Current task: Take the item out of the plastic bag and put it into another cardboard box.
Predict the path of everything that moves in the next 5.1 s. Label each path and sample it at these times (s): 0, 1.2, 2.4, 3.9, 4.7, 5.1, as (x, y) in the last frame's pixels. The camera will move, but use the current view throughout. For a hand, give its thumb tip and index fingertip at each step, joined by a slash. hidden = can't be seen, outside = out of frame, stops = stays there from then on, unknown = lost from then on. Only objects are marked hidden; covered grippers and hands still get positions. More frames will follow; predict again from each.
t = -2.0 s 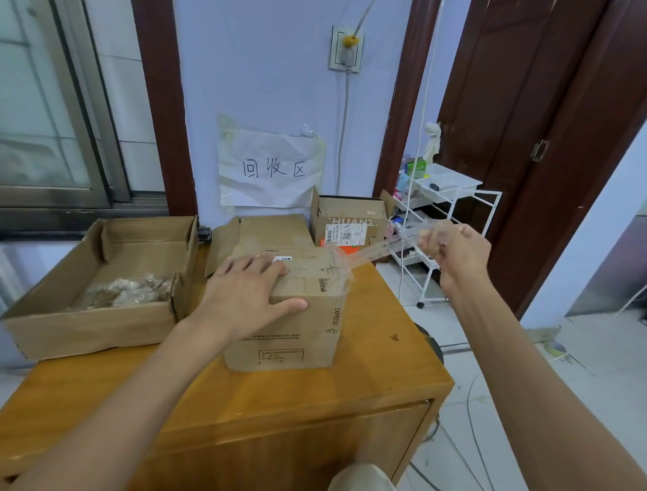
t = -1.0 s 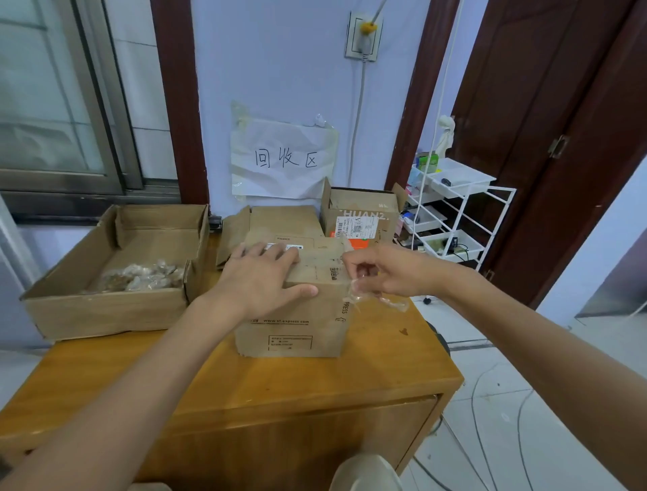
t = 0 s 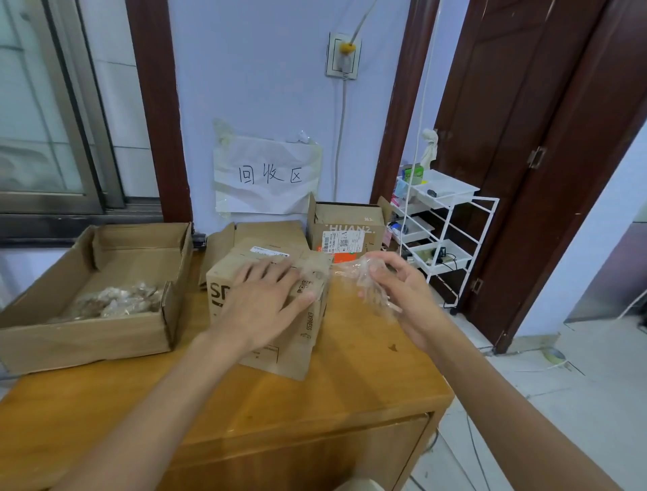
clear packing tape piece: (366, 279) (314, 433) (296, 433) (265, 422) (117, 257) (99, 299)
left hand: (311, 290)/(304, 269) (303, 430)/(300, 429) (291, 442)/(295, 427) (255, 418)/(259, 404) (47, 308)/(50, 289) (53, 322)/(61, 327)
right hand: (368, 266)/(363, 257) (301, 425)/(308, 432) (308, 425)/(306, 441) (243, 431)/(267, 426) (91, 263)/(100, 256) (98, 321)/(104, 312)

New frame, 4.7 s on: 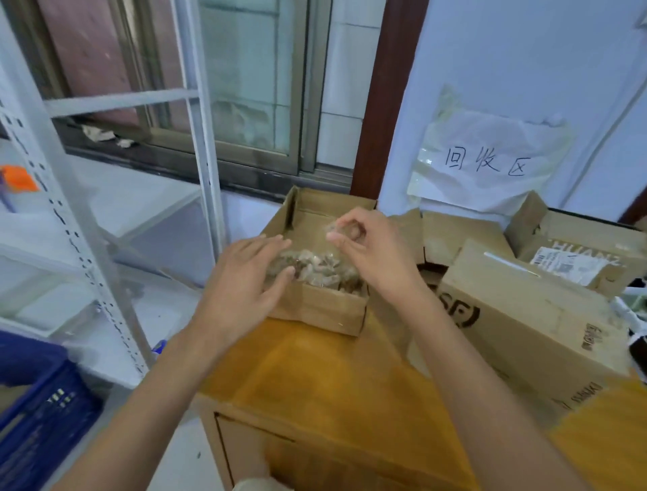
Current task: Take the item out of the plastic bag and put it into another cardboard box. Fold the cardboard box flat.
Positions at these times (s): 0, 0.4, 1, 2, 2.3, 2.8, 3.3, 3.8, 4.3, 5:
brown SF Express cardboard box: (526, 332) (526, 332) (526, 332) (522, 343) (514, 345) (526, 347) (508, 362) (518, 382) (526, 376) (541, 344)
clear packing tape piece: (349, 231) (302, 260) (315, 242) hidden hidden hidden hidden hidden hidden hidden
left hand: (292, 268)/(287, 247) (282, 277)/(280, 280) (287, 269)/(292, 256) (548, 287)/(519, 272) (559, 318)/(508, 280) (456, 257)/(472, 227) (484, 300)/(447, 324) (552, 425)/(464, 322) (564, 417)/(474, 309) (502, 336)/(479, 345)
right hand: (328, 233)/(333, 226) (298, 280)/(304, 273) (319, 244)/(315, 233) (605, 322)/(597, 328) (558, 382)/(594, 331) outside (630, 366)/(607, 406) (563, 365)/(591, 347) (567, 294)/(603, 336) (630, 433)/(617, 400)

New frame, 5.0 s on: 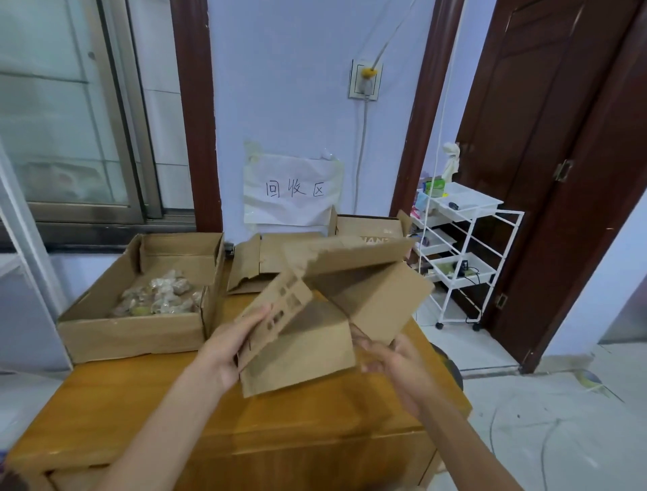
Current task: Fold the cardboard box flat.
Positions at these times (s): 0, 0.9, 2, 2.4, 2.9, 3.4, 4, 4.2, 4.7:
brown SF Express cardboard box: (326, 309) (317, 343) (309, 324) (277, 217) (273, 253) (274, 256) (277, 252) (277, 252) (276, 245)
left hand: (273, 308)/(278, 322) (306, 347)/(288, 322) (287, 328)/(262, 298) (258, 222)/(236, 208) (273, 260)/(257, 251) (277, 270)/(263, 257) (281, 267)/(273, 254) stops
right hand: (363, 344)/(360, 328) (316, 344)/(328, 317) (339, 322)/(359, 301) (304, 220)/(320, 212) (303, 264)/(308, 264) (299, 266)/(310, 257) (300, 265)/(310, 254) (299, 264)/(311, 252) (303, 262)/(304, 259)

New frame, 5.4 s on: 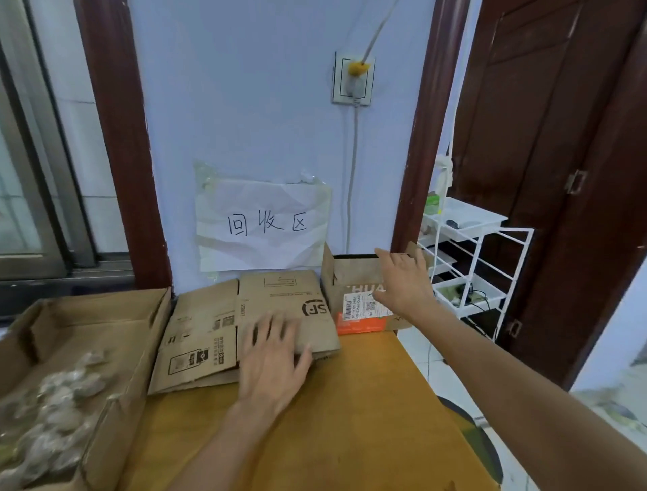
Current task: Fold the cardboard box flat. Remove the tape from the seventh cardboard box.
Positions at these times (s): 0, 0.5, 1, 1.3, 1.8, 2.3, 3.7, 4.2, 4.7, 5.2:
brown SF Express cardboard box: (245, 326) (247, 339) (247, 336) (242, 326) (215, 354) stops
Zhuanzhuan cardboard box with orange patch: (370, 292) (372, 294) (385, 302) (419, 305) (372, 339) outside outside outside outside outside
left hand: (308, 343)/(295, 321) (312, 374)/(292, 350) (303, 369)/(283, 335) (327, 399)/(302, 342) outside/(262, 393) outside outside/(347, 434) outside/(341, 443) outside/(331, 430) outside/(336, 430)
right hand: (373, 292)/(379, 255) (369, 298)/(364, 253) (386, 276)/(380, 269) (429, 265)/(414, 259) (447, 325)/(442, 302) outside/(404, 484) outside outside outside outside

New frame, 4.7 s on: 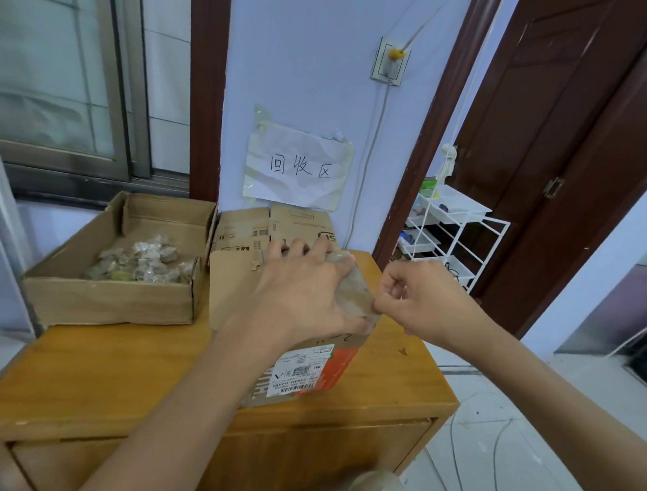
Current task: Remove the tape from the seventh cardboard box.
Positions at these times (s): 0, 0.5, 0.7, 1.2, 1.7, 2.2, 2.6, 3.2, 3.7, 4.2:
Zhuanzhuan cardboard box with orange patch: (298, 328) (296, 329) (296, 328) (297, 328) (297, 325) (295, 326) (295, 329) (371, 314) (376, 354) (373, 359)
left hand: (380, 323)/(354, 259) (382, 325)/(358, 257) (384, 329)/(362, 254) (382, 324)/(363, 251) (379, 320)/(361, 248) (380, 318)/(359, 248) (379, 321)/(360, 249) (374, 240)/(362, 183) (327, 265)/(321, 265) (326, 290)/(313, 312)
right hand: (373, 298)/(383, 304) (373, 297)/(398, 303) (378, 304)/(398, 313) (358, 286)/(384, 303) (381, 275)/(388, 312) (361, 275)/(384, 294) (372, 270)/(377, 308) (388, 223)/(404, 239) (339, 263)/(359, 272) (332, 269)/(355, 275)

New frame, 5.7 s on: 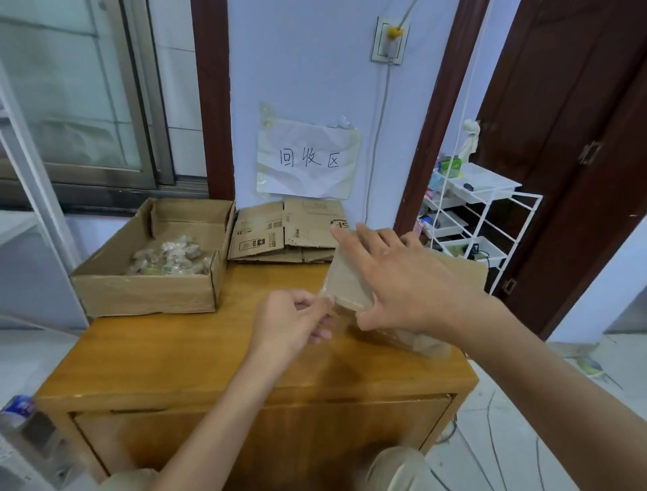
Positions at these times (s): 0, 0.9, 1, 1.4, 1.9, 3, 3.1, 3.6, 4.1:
Zhuanzhuan cardboard box with orange patch: (399, 299) (371, 307) (371, 305) (371, 309) (384, 327) (331, 314) (331, 311) stops
left hand: (331, 295)/(329, 312) (345, 258)/(321, 276) (339, 256)/(325, 274) (336, 264)/(308, 277) (322, 247)/(301, 251) (377, 285)/(343, 263) (387, 292)/(353, 259) (386, 279)/(365, 245) (384, 273)/(364, 239)
right hand: (354, 316)/(334, 223) (366, 265)/(365, 240) (361, 274)/(366, 244) (360, 284)/(367, 248) (398, 256)/(411, 257) (397, 277)/(414, 269) (391, 259)/(410, 259) (396, 261)/(420, 270) (390, 260)/(394, 254)

